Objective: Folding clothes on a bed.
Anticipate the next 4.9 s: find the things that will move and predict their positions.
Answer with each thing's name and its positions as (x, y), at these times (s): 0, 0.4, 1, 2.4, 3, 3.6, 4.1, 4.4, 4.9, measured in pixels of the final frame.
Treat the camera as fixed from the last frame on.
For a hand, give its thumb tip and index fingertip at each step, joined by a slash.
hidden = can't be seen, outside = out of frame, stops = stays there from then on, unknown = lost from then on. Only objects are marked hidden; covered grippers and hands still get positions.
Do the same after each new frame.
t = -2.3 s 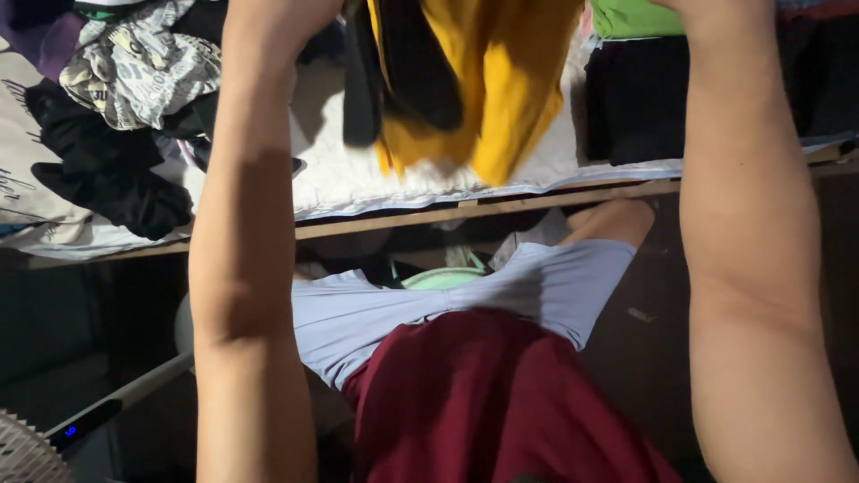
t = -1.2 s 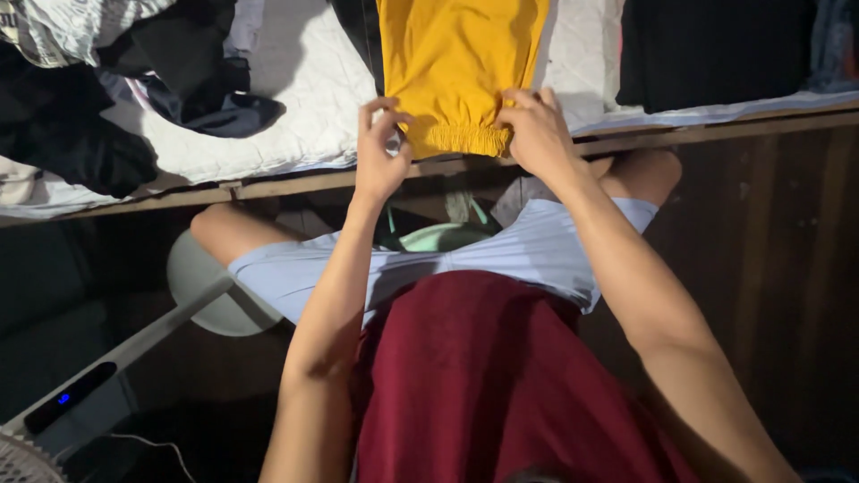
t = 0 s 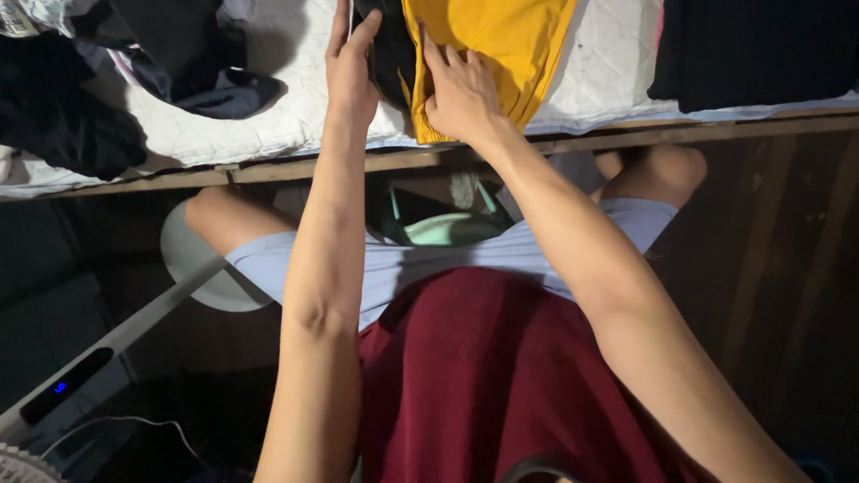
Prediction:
yellow shorts with black side panel: (476, 47) (477, 50) (490, 52) (486, 68) (482, 75) (482, 64) (485, 58) (489, 57) (495, 56)
left hand: (370, 25)/outside (336, 21)/outside (390, 38)/outside (395, 77)/(430, 52) (401, 97)/(405, 109) (417, 71)/(402, 65) (415, 68)/(393, 10) (457, 64)/(449, 14) (443, 67)/(426, 16)
right hand: (438, 99)/(430, 21) (435, 103)/(421, 19) (438, 111)/(422, 34) (536, 113)/(517, 61) (559, 86)/(544, 93) (547, 44)/(545, 35) (558, 45)/outside (514, 51)/outside (526, 52)/outside

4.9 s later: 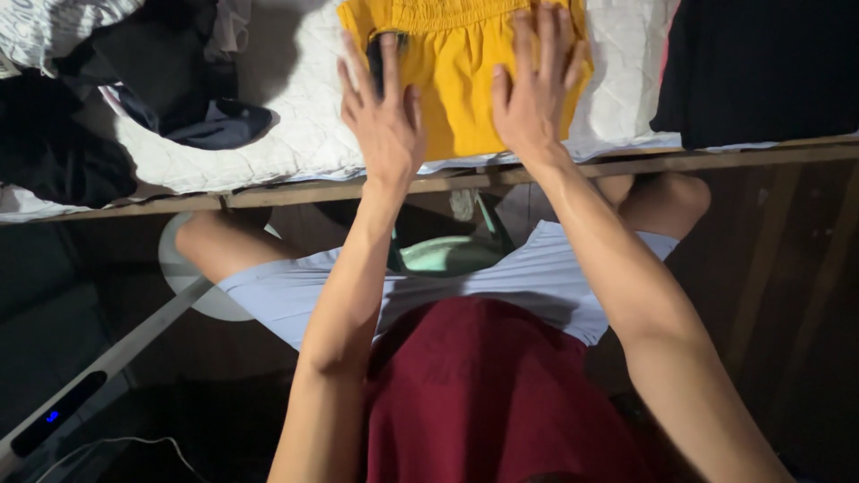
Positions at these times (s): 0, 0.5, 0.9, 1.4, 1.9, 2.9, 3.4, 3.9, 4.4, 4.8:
yellow shorts with black side panel: (462, 75) (465, 72) (454, 81) (439, 96) (448, 127) (532, 25) outside outside outside outside
left hand: (410, 88)/(386, 40) (393, 125)/(339, 78) (383, 133)/(325, 83) (366, 143)/(334, 87) (360, 179)/(376, 132) (469, 83)/outside outside outside outside outside
right hand: (495, 69)/(521, 14) (542, 80)/(601, 44) (532, 89)/(598, 45) (514, 112)/(547, 61) (510, 120)/(506, 70) (672, 17)/outside outside outside unknown

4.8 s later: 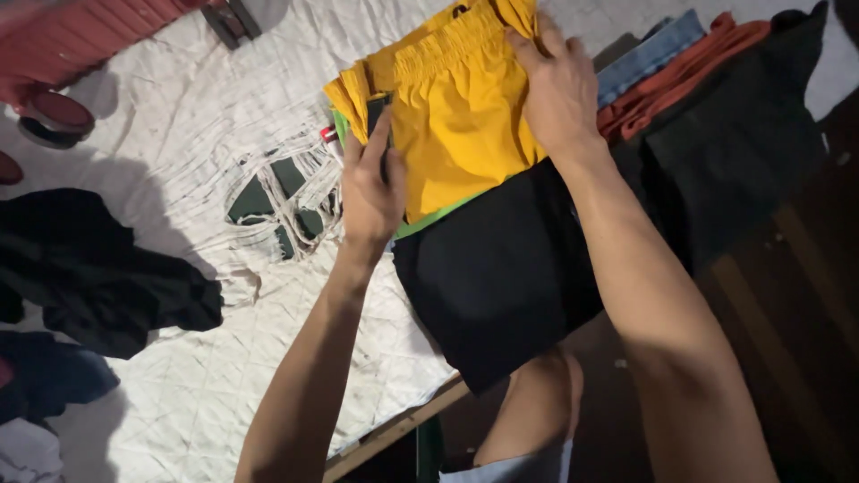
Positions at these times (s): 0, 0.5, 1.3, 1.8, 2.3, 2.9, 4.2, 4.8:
yellow shorts with black side panel: (454, 114) (446, 111) (432, 119) (449, 142) stops
left hand: (391, 155)/(384, 110) (388, 173)/(385, 97) (393, 197)/(396, 156) (335, 262)/(328, 222) (253, 381)/(231, 343) outside outside outside
right hand: (541, 73)/(512, 29) (473, 92)/(482, 23) (444, 152)/(444, 126) (381, 212)/(380, 200) (268, 328)/(260, 316) outside outside outside

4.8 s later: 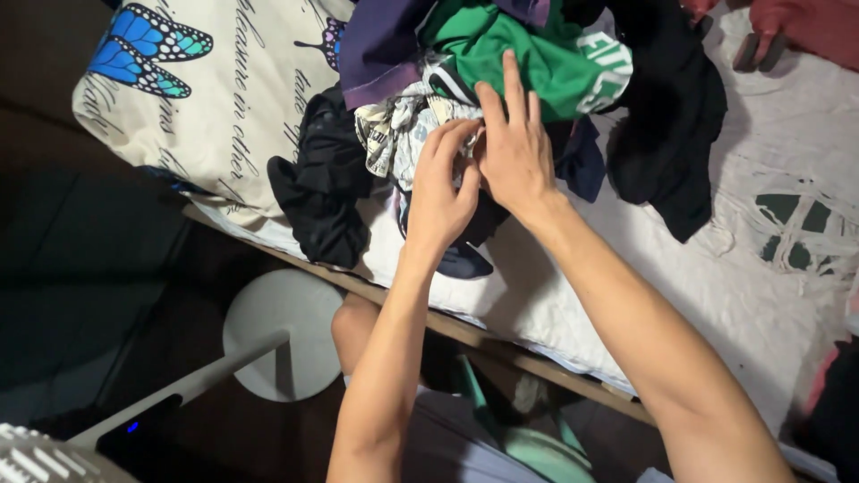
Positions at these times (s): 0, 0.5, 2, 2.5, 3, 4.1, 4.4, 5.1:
green Celtics shorts with black waistband: (530, 64) (538, 103) (565, 314) (579, 324) (572, 299) (567, 310) (565, 312) (555, 311)
left hand: (469, 166)/(475, 123) (474, 175)/(466, 156) (568, 324)/(567, 291) (586, 333)/(559, 282) (566, 366)/(587, 341) (573, 358)/(575, 336) (562, 363)/(572, 355) (570, 408)/(568, 369)
right hand: (488, 137)/(485, 85) (492, 167)/(504, 94) (622, 333)/(609, 320) (666, 331)/(672, 293) (629, 349)/(643, 329) (616, 368)/(634, 323) (590, 354)/(642, 318) (579, 357)/(631, 325)

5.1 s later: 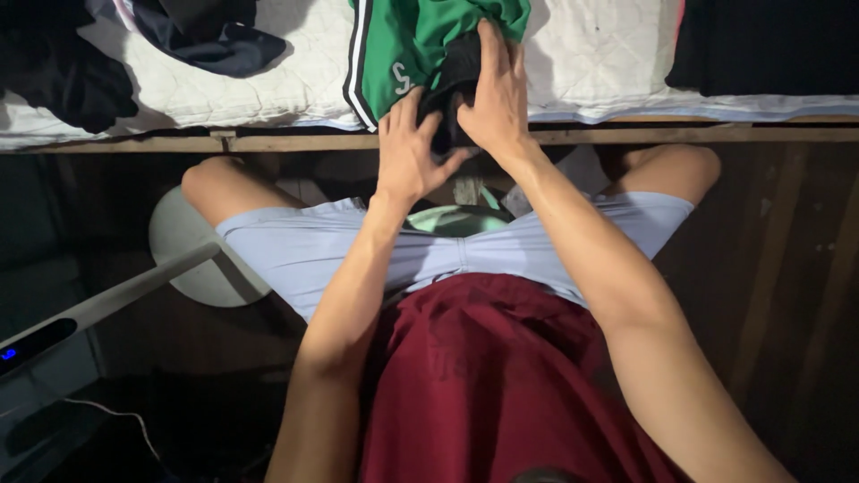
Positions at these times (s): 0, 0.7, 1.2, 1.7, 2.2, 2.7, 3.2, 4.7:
green Celtics shorts with black waistband: (427, 51) (439, 41) (439, 36) (434, 36) (430, 41) outside outside outside
left hand: (457, 150)/(439, 111) (393, 111)/(406, 88) (395, 107)/(408, 81) (395, 110)/(405, 82) (401, 106)/(392, 86) outside outside (402, 58)/(393, 59)
right hand: (464, 91)/(490, 20) (554, 77)/(550, 64) (519, 101)/(531, 77) (514, 104)/(527, 78) (550, 85)/(552, 58) outside outside (551, 52)/(579, 59)

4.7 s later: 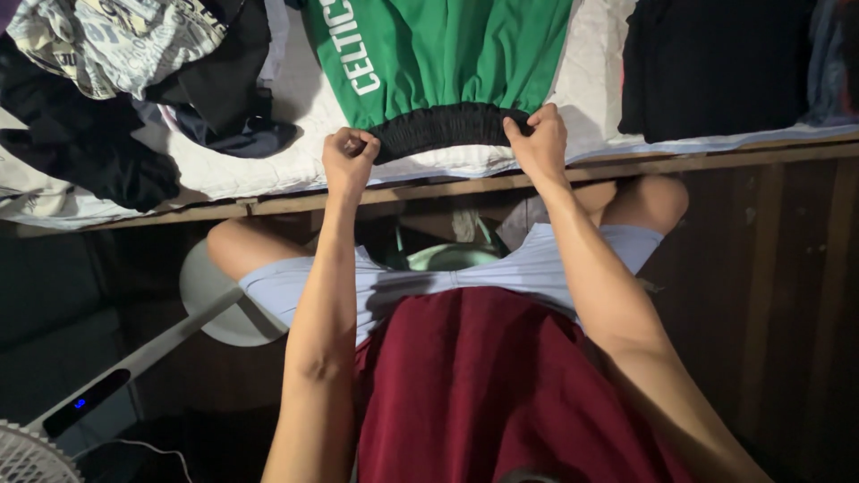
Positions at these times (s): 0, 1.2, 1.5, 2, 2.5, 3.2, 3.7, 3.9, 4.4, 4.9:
green Celtics shorts with black waistband: (443, 56) (407, 76) (400, 69) (401, 77) (388, 76) (387, 74) (371, 58) (359, 53) (418, 166) (392, 2)
left hand: (376, 141)/(369, 143) (370, 145)/(373, 137) (363, 147)/(365, 138) (363, 148)/(351, 140) (365, 166)/(354, 139) (359, 150)/(351, 133) (361, 135)/(342, 125) (354, 116)/(330, 103) (315, 47)/(305, 28) (341, 13)/outside
right hand: (506, 120)/(532, 122) (451, 87)/(465, 81) (369, 125)/(375, 113) (360, 161)/(358, 150) (375, 167)/(355, 135) (403, 151)/(388, 105) (428, 111)/(412, 79) (433, 91)/(426, 54) (478, 12)/(511, 36) unknown

